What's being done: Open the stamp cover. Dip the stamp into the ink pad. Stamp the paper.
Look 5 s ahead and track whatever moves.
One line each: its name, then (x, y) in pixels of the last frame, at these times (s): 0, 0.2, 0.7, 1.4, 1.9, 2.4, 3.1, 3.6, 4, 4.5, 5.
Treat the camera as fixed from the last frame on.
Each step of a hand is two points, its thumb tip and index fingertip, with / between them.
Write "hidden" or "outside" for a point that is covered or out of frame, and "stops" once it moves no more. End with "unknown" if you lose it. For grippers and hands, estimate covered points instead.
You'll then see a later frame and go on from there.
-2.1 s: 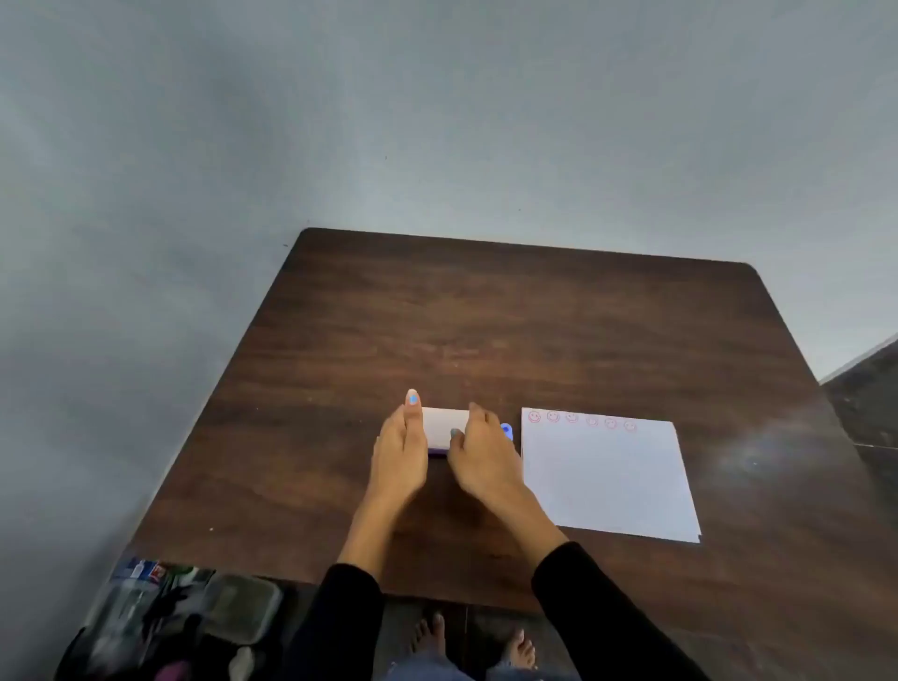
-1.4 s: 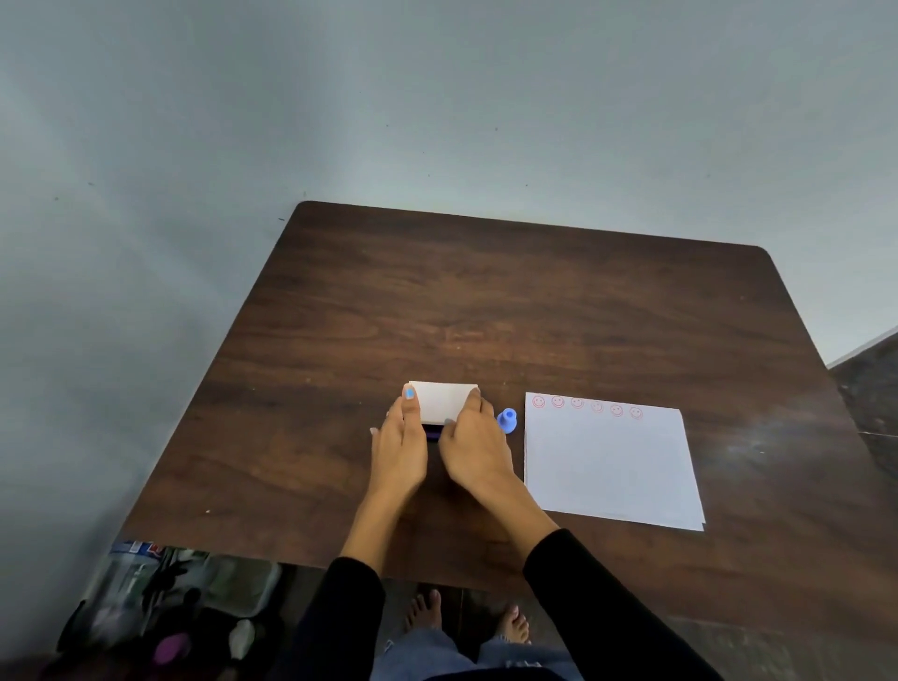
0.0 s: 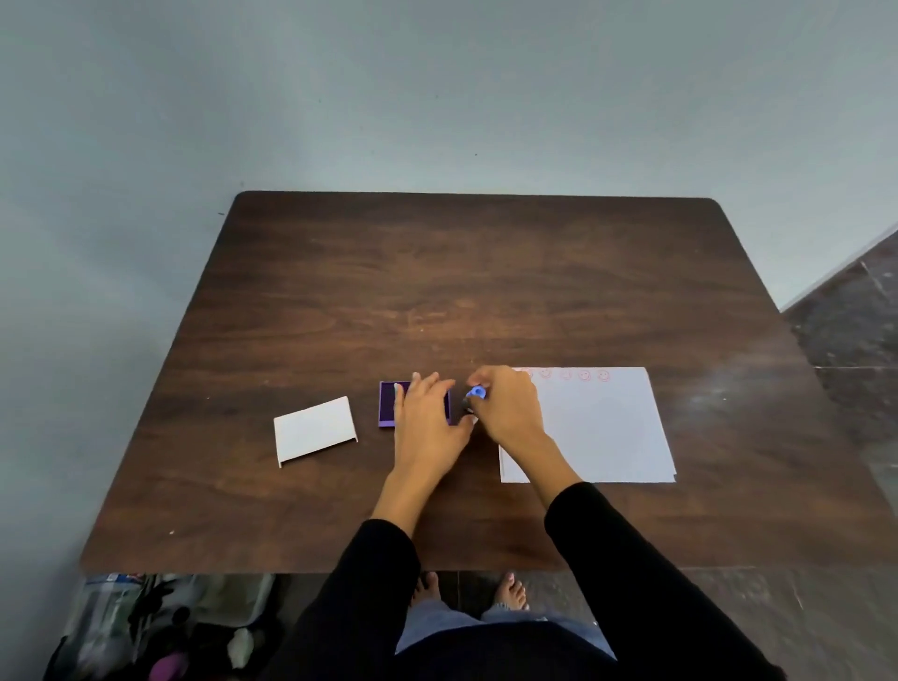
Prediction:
small blue stamp: (477, 395) (470, 387) (470, 382) (507, 336) (487, 344) (419, 397) (418, 402) (417, 401) (428, 388) (627, 355) (655, 371)
round blue stamp cap: hidden (467, 397) (465, 395) (489, 429) (493, 445) stops
left hand: (468, 412)/(448, 372) (468, 401)/(450, 378) (476, 395)/(461, 376) (498, 433)/(481, 405) (462, 426)/(379, 378) (432, 424)/(367, 387) (431, 424)/(372, 384) (429, 424)/(371, 384) (438, 426)/(389, 384) (500, 460)/(490, 427) (529, 429)/(506, 361)
right hand: (472, 396)/(470, 382) (466, 376)/(478, 368) (461, 378)/(470, 371) (512, 332)/(501, 322) (491, 343)/(489, 330) (415, 398)/(418, 379) (412, 406)/(420, 392) (413, 403)/(422, 394) (418, 392)/(428, 375) (629, 349)/(633, 350) (653, 373)/(662, 365)

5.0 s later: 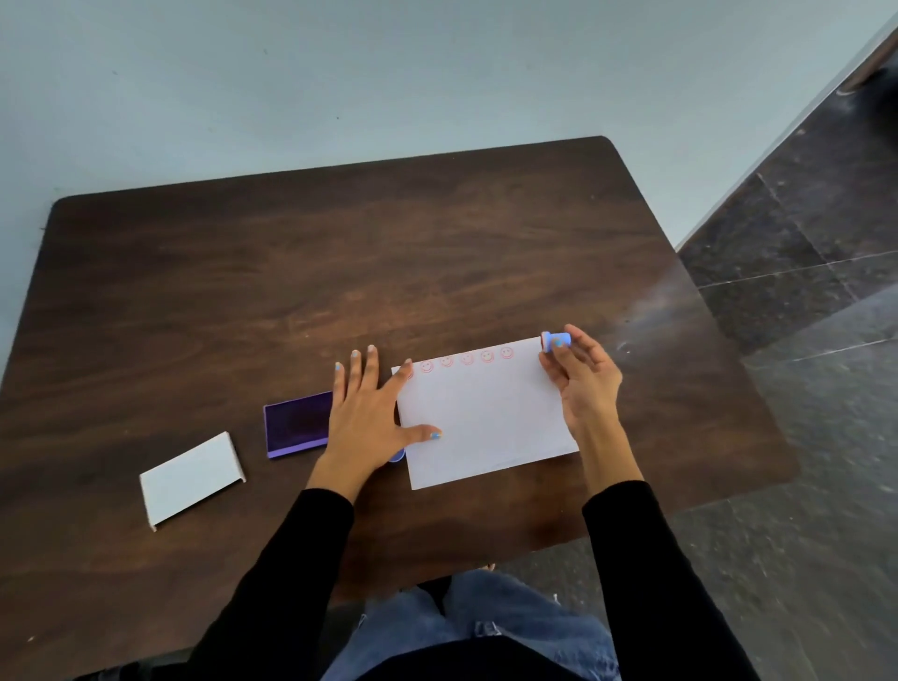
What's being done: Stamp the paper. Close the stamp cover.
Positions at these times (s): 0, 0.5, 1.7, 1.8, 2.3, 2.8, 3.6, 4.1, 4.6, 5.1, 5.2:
small blue stamp: (554, 340) (532, 342) (526, 343) (526, 343) (526, 346) (592, 309) (517, 308) (369, 361) (354, 376) stops
round blue stamp cap: (397, 456) (397, 456) (397, 456) (397, 456) (397, 456) (397, 456) (381, 436) (351, 386) (338, 394) (345, 390) (348, 389)
left hand: (437, 424)/(405, 354) (438, 425)/(404, 353) (438, 425)/(395, 349) (438, 425)/(395, 349) (439, 426)/(395, 352) (429, 413)/(385, 354) (394, 446)/(379, 431) (364, 391)/(347, 379) (355, 395)/(335, 383) (348, 397)/(330, 374) (351, 397)/(334, 374)
right hand: (553, 343)/(562, 331) (529, 345)/(540, 328) (518, 346)/(527, 335) (519, 346)/(528, 335) (517, 347)/(524, 340) (581, 299)/(590, 306) (512, 299)/(519, 302) (362, 367)/(367, 345) (351, 382)/(349, 361) (351, 384)/(350, 368) (353, 382)/(350, 372)

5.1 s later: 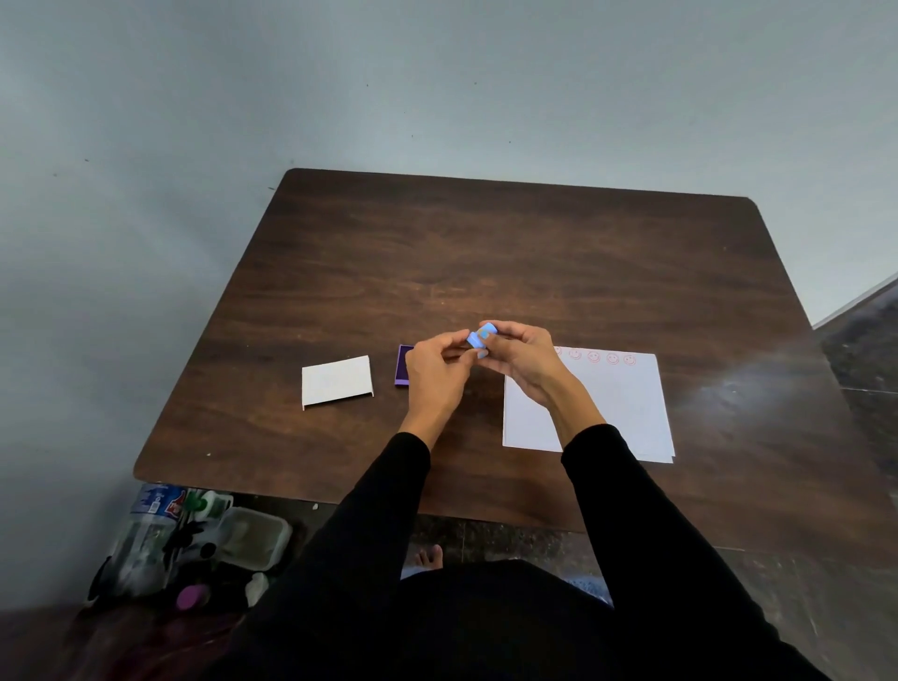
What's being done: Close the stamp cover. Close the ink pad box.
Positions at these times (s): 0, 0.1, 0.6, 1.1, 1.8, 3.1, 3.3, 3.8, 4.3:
white ink pad lid: (337, 381) (337, 381) (337, 381) (337, 381) (338, 378) (430, 361) stops
small blue stamp: (484, 334) (487, 333) (493, 355) (493, 369) stops
round blue stamp cap: (476, 341) (478, 340) (490, 365) (492, 377) stops
left hand: (475, 348)/(464, 328) (478, 349)/(467, 329) (442, 359)/(443, 331) (429, 362)/(430, 334) (308, 382)/(288, 387) (403, 381)/(387, 358) (405, 386)/(390, 361) (409, 394)/(393, 363) (410, 398)/(399, 367)
right hand: (481, 338)/(479, 329) (482, 338)/(480, 331) (490, 361)/(488, 347) (495, 376)/(485, 349) (364, 412)/(360, 367) (447, 396)/(456, 364) stops

